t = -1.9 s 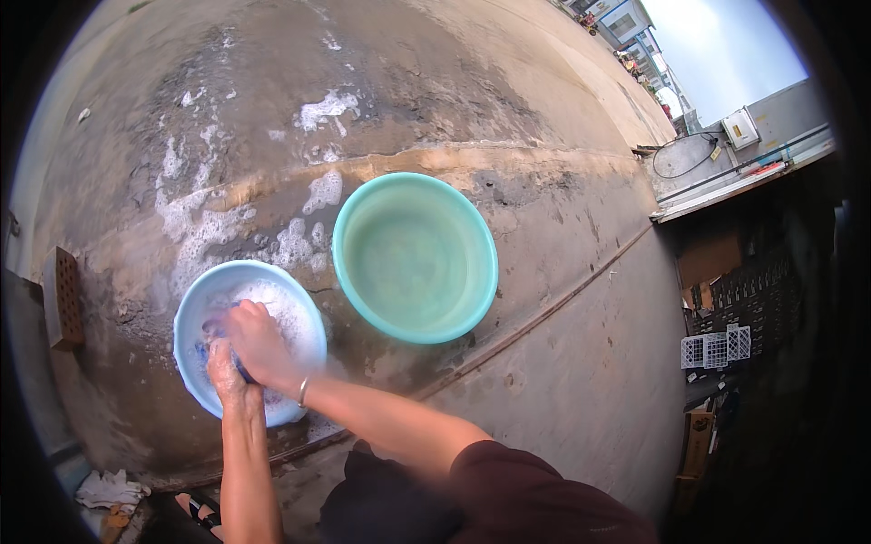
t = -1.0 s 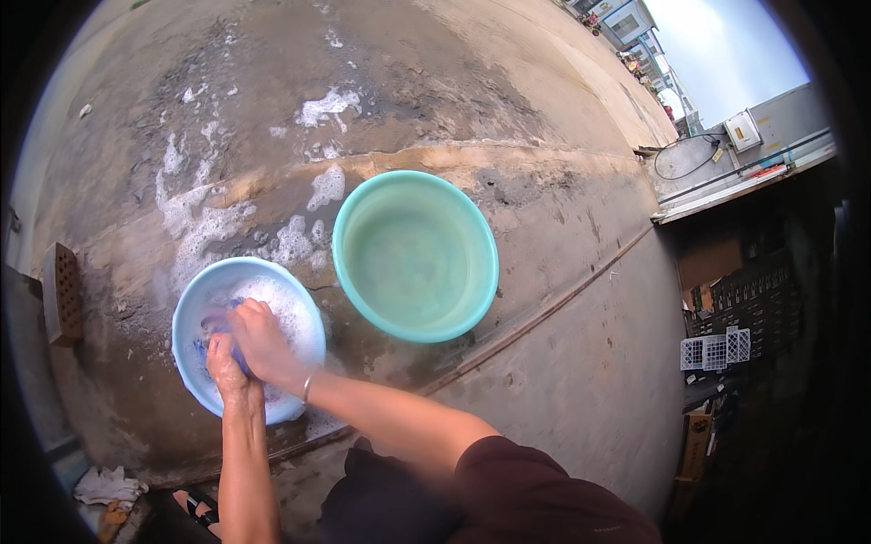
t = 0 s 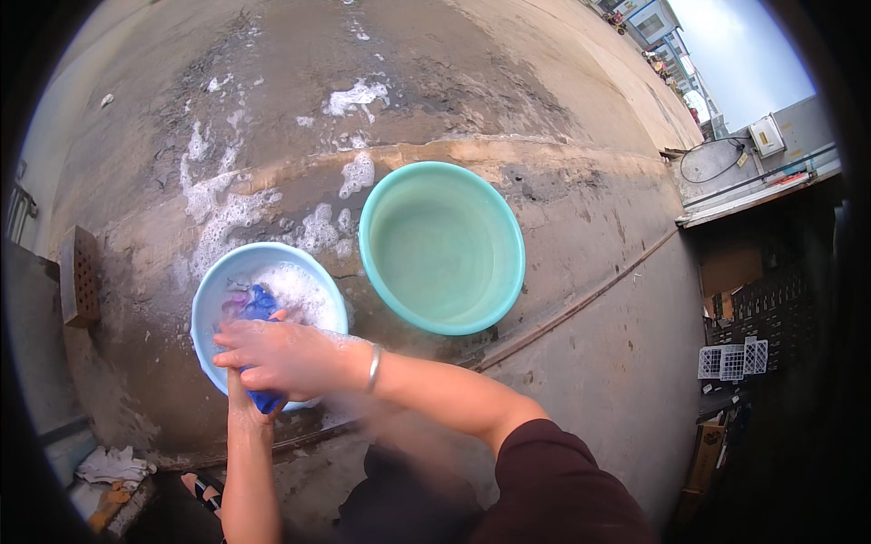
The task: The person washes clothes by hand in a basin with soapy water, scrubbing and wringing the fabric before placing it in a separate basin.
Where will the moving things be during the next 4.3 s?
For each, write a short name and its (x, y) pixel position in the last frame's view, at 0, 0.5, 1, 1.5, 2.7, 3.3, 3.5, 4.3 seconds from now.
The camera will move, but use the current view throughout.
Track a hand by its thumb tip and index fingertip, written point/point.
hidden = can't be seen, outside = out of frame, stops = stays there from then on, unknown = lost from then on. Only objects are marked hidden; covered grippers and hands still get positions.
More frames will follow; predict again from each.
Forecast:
blue cloth: (261, 340) (269, 306) (237, 292) (268, 280) (253, 295) (263, 294) (263, 295) (240, 307)
left hand: (250, 326)/(284, 313) (223, 282)/(228, 309) (223, 265)/(219, 281) (252, 279)/(248, 269) (248, 320)/(242, 284) (240, 324)/(222, 284) (232, 331)/(215, 288) (218, 329)/(210, 276)
right hand: (271, 390)/(261, 381) (235, 302)/(225, 298) (268, 229)/(256, 252) (219, 218)/(200, 238) (302, 307)/(294, 280) (333, 267)/(318, 246) (345, 252)/(329, 240) (264, 312)/(256, 303)

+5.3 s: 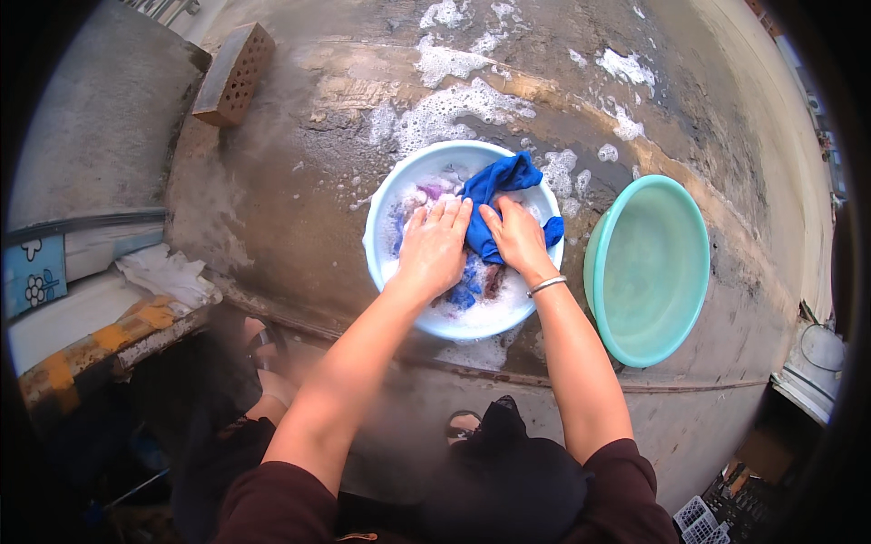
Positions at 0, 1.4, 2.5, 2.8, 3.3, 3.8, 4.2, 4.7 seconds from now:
blue cloth: (495, 197) (484, 246) (466, 182) (464, 178) (471, 211) (451, 227) (459, 228) (449, 204)
left hand: (458, 248)/(465, 197) (469, 206)/(495, 236) (475, 230)/(489, 202) (472, 238)/(472, 226) (444, 188)/(480, 205) (443, 213)/(463, 216) (458, 220)/(468, 221) (449, 213)/(425, 198)
right hand: (484, 211)/(497, 211) (419, 311)/(448, 321) (494, 223)/(497, 223) (500, 235)/(500, 225) (435, 272)/(451, 262) (464, 225)/(460, 243) (477, 208)/(471, 238) (498, 201)/(508, 209)

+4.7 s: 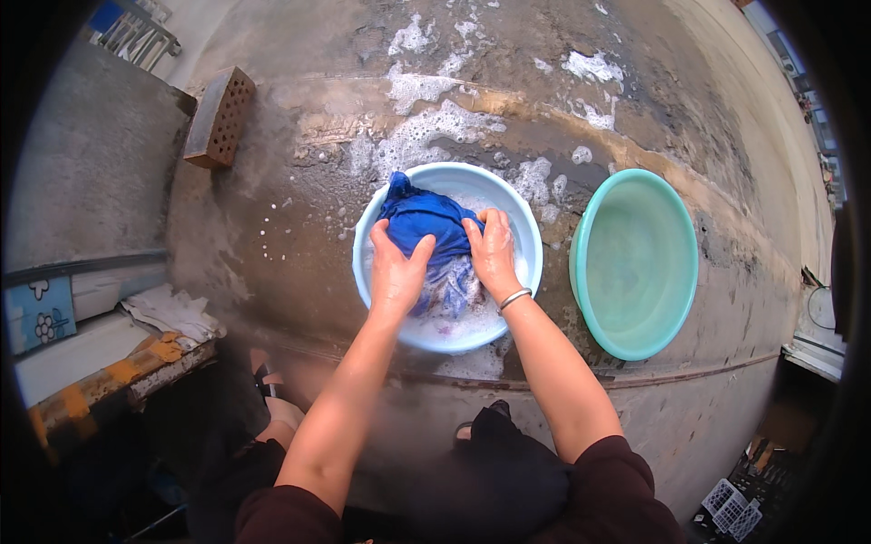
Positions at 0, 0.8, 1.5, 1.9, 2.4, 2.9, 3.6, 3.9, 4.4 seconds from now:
blue cloth: (427, 224) (427, 209) (436, 239) (443, 252) (464, 266) (447, 266) (465, 291) (449, 274) (457, 270)
left hand: (427, 232)/(404, 221) (441, 224)/(431, 209) (415, 232)/(446, 227) (420, 238)/(440, 246) (420, 241)/(465, 234) (428, 254)/(443, 244) (443, 252)/(467, 244) (414, 246)/(468, 258) (444, 253)/(442, 259)
right hand: (475, 216)/(485, 221) (470, 229)/(471, 221) (425, 235)/(441, 219) (435, 246)/(439, 261) (493, 214)/(477, 218) (452, 228)/(453, 244) (485, 267)/(458, 228) (416, 314)/(453, 309) (461, 229)/(460, 260)

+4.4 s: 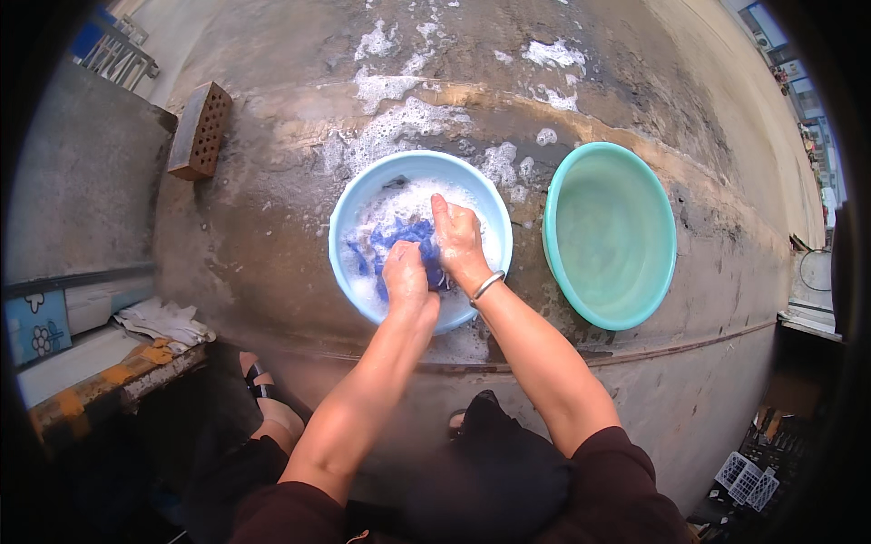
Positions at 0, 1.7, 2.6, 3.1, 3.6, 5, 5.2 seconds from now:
blue cloth: (422, 249) (438, 209) (539, 219) (602, 234) stops
blue and brown towel: hidden hidden (424, 262) (413, 234) (431, 220) (412, 224) (427, 262)
left hand: (411, 238)/(409, 243) (425, 182)/(428, 176) (430, 220)/(413, 195) (385, 191)/(390, 198) (408, 201)/(407, 180) (395, 233)/(397, 202) (398, 242)/(398, 237)
right hand: (421, 210)/(425, 241) (500, 153)/(479, 172) (570, 156)/(561, 165) (458, 236)/(451, 225) (483, 197)/(486, 181) (439, 203)/(444, 212) (433, 223)/(434, 224)

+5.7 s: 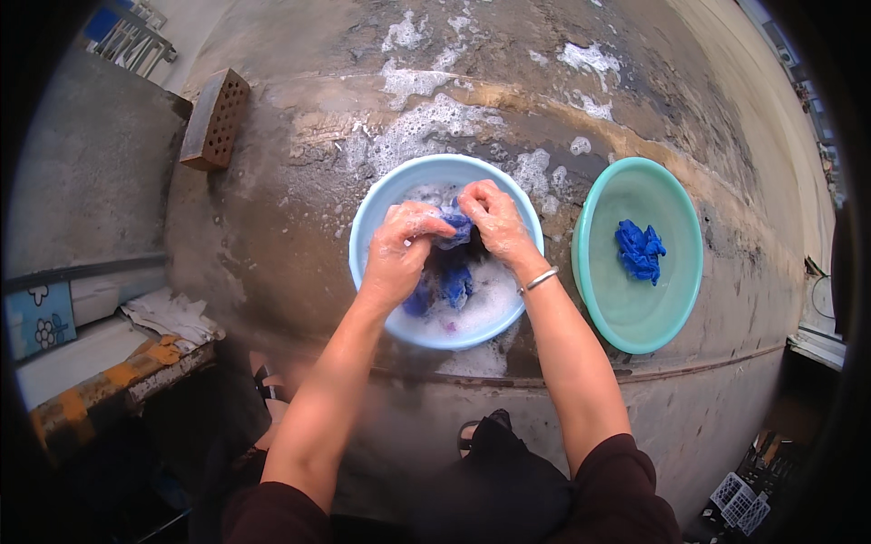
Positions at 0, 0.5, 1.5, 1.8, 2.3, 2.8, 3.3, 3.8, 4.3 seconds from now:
blue and brown towel: (452, 234) (453, 237) (467, 264) (456, 231) (432, 233) (442, 258) (439, 223) (411, 206) (443, 215)
left hand: (428, 239)/(447, 231) (416, 231)/(436, 240) (452, 217)/(466, 220) (472, 194)/(442, 142) (416, 230)/(432, 226) (429, 231)/(442, 229) (410, 243)/(379, 199) (442, 238)/(439, 222) (409, 212)/(428, 216)
right hand: (460, 200)/(461, 196) (462, 204)/(475, 210) (474, 210)/(457, 224) (471, 223)/(464, 170) (398, 263)/(424, 280) (441, 239)/(455, 253) (467, 214)/(495, 206) (476, 254)/(475, 238) (462, 223)/(468, 208)

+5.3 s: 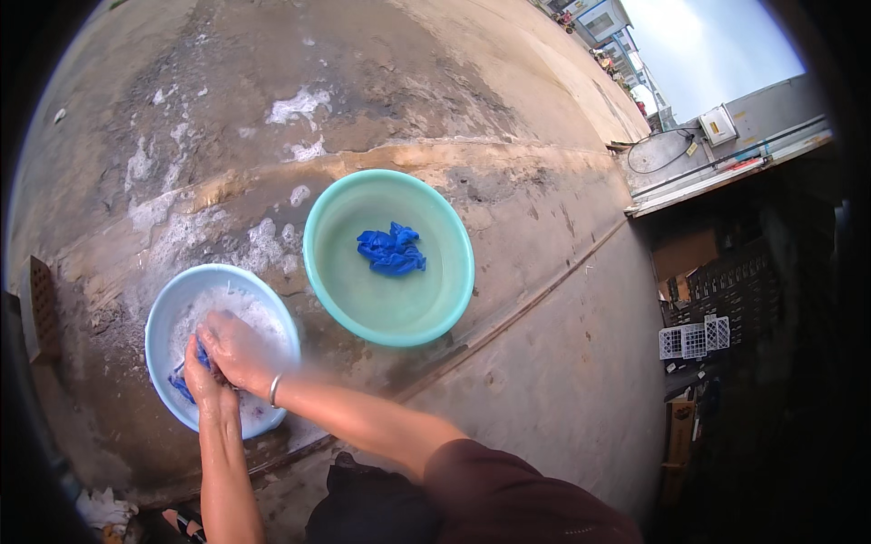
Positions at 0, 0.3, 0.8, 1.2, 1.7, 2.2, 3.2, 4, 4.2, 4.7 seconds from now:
blue and brown towel: (205, 355) (220, 336) (217, 334) (214, 333) (200, 343) (231, 352) (226, 351) (230, 404) (225, 415) (215, 330)
left hand: (191, 335)/(208, 328) (199, 334)/(199, 330) (219, 355)/(217, 356) (176, 343)/(177, 335) (194, 343)/(213, 328) (212, 340)/(222, 333) (215, 349)/(222, 341) (214, 372)/(237, 351) (181, 355)/(202, 328) (196, 324)/(197, 318)
right hand: (203, 328)/(213, 333) (228, 281)/(236, 297) (234, 344)/(235, 338) (214, 333)/(211, 326) (187, 331)/(201, 331) (219, 305)/(228, 324) (214, 318)/(222, 334) (247, 452)/(206, 453) (195, 435)/(161, 418) (218, 284)/(206, 288)

